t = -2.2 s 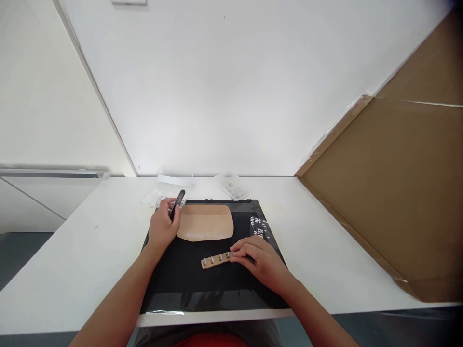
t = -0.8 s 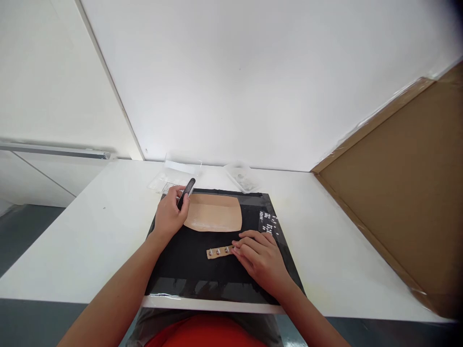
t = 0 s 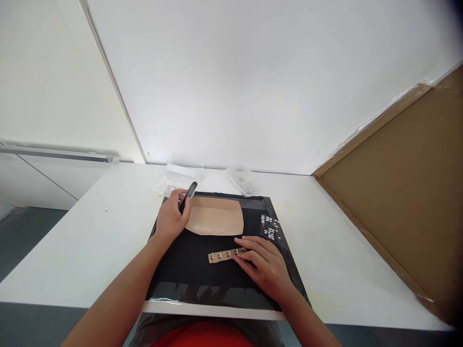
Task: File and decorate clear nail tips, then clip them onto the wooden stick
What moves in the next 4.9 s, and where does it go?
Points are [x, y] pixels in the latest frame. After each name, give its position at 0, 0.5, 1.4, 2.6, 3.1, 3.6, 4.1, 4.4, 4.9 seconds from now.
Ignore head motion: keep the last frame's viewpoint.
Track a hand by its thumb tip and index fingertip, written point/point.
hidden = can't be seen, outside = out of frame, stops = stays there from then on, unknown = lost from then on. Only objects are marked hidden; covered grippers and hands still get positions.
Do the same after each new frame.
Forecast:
black nail file: [188, 196] [188, 197] [193, 200] [193, 201] [197, 204] [201, 209] [208, 215] [209, 215] [210, 210]
clear nail tip: hidden hidden hidden [252, 177] [239, 176] [219, 202] [221, 206] [215, 210] [213, 209]
left hand: [188, 199]/[186, 192] [189, 200]/[188, 192] [194, 203]/[197, 194] [194, 205]/[197, 196] [199, 206]/[202, 204] [206, 211]/[211, 215] [212, 217]/[220, 213] [211, 218]/[221, 209] [208, 217]/[217, 209]
right hand: [240, 256]/[240, 259] [281, 198]/[271, 200] [254, 184]/[253, 182] [254, 179]/[251, 180] [240, 177]/[239, 181] [220, 202]/[222, 206] [224, 207]/[224, 210] [220, 209]/[220, 213] [217, 208]/[218, 214]

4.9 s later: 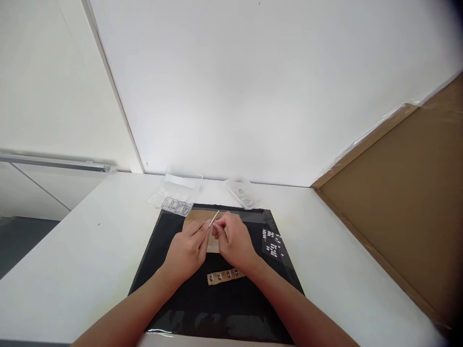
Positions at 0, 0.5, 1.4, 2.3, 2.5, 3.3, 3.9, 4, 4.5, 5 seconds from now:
black nail file: [211, 225] [211, 224] [206, 224] [208, 227] [207, 228] [208, 228] [206, 224] [204, 221] [201, 220] [208, 225]
clear nail tip: [213, 224] [219, 217] [217, 220] [218, 222] [218, 220] [219, 220] [222, 214] [225, 213] [229, 213] [222, 220]
left hand: [209, 233]/[218, 223] [210, 232]/[219, 224] [210, 228]/[211, 216] [213, 230]/[216, 220] [212, 231]/[217, 221] [212, 231]/[220, 227] [208, 228]/[212, 218] [205, 226]/[209, 214] [202, 223]/[207, 214] [210, 230]/[214, 221]
right hand: [218, 222]/[219, 229] [222, 217]/[223, 223] [220, 223]/[222, 221] [222, 221]/[222, 224] [222, 220]/[222, 225] [222, 219]/[223, 227] [225, 215]/[225, 217] [227, 213]/[227, 215] [230, 212]/[232, 216] [224, 220]/[225, 223]

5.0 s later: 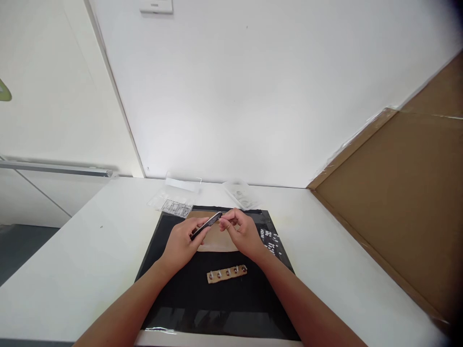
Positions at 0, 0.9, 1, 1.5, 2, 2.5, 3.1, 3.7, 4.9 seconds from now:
black nail file: [206, 225] [206, 227] [209, 225] [210, 223] [205, 220] [202, 229] [202, 235] [202, 234] [205, 232]
clear nail tip: [220, 219] [211, 225] [217, 218] [216, 219] [220, 215] [218, 222] [216, 232] [214, 231] [222, 219]
left hand: [208, 229]/[212, 220] [210, 230]/[216, 227] [209, 230]/[217, 226] [209, 230]/[217, 221] [204, 227]/[209, 214] [208, 227]/[212, 219] [213, 235]/[217, 232] [212, 232]/[217, 232] [204, 227]/[210, 227]
right hand: [221, 219]/[223, 222] [218, 221]/[220, 228] [218, 220]/[220, 227] [219, 219]/[221, 226] [222, 215]/[223, 220] [218, 221]/[221, 223] [216, 228]/[220, 235] [215, 228]/[219, 234] [224, 218]/[227, 223]

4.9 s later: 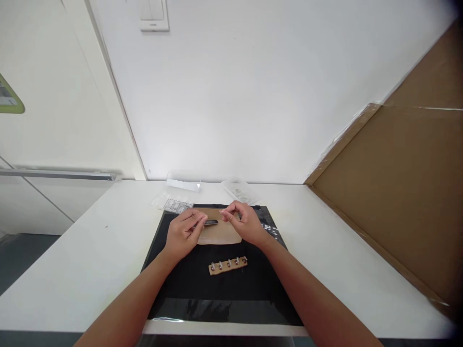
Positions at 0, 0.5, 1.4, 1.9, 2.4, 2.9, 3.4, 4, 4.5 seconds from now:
clear nail tip: [221, 212] [230, 212] [249, 252] [246, 258] stops
left hand: [204, 220]/[210, 219] [204, 219]/[207, 225] [213, 229]/[214, 228] stops
right hand: [223, 211]/[226, 215] [233, 213]/[239, 217] [251, 253]/[262, 255] [247, 260]/[258, 260] [249, 259]/[257, 261] [247, 266]/[254, 262] [248, 260]/[255, 263] [244, 265]/[249, 263] [245, 264]/[250, 264]

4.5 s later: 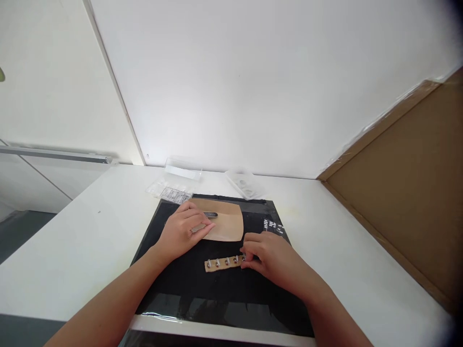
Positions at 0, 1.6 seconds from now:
right hand: [244, 263]/[250, 264] [243, 269]/[240, 251]

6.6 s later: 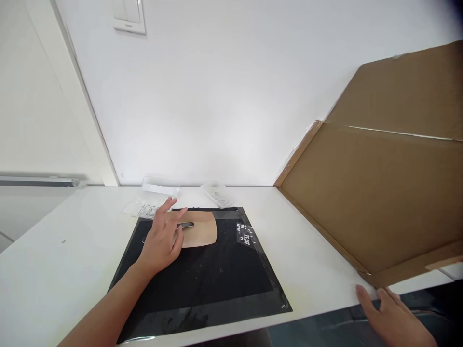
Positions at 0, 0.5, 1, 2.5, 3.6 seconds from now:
black nail file: [182, 227] [184, 222] [183, 224] [180, 216] [171, 217]
left hand: [179, 226]/[188, 209] [180, 228]/[191, 212] [166, 229]/[191, 214] [176, 220]/[177, 220] [168, 221]/[173, 216]
right hand: [359, 299]/[354, 294] [314, 253]/[319, 239] [300, 230]/[299, 223] [243, 207]/[238, 208] [222, 200]/[220, 199]

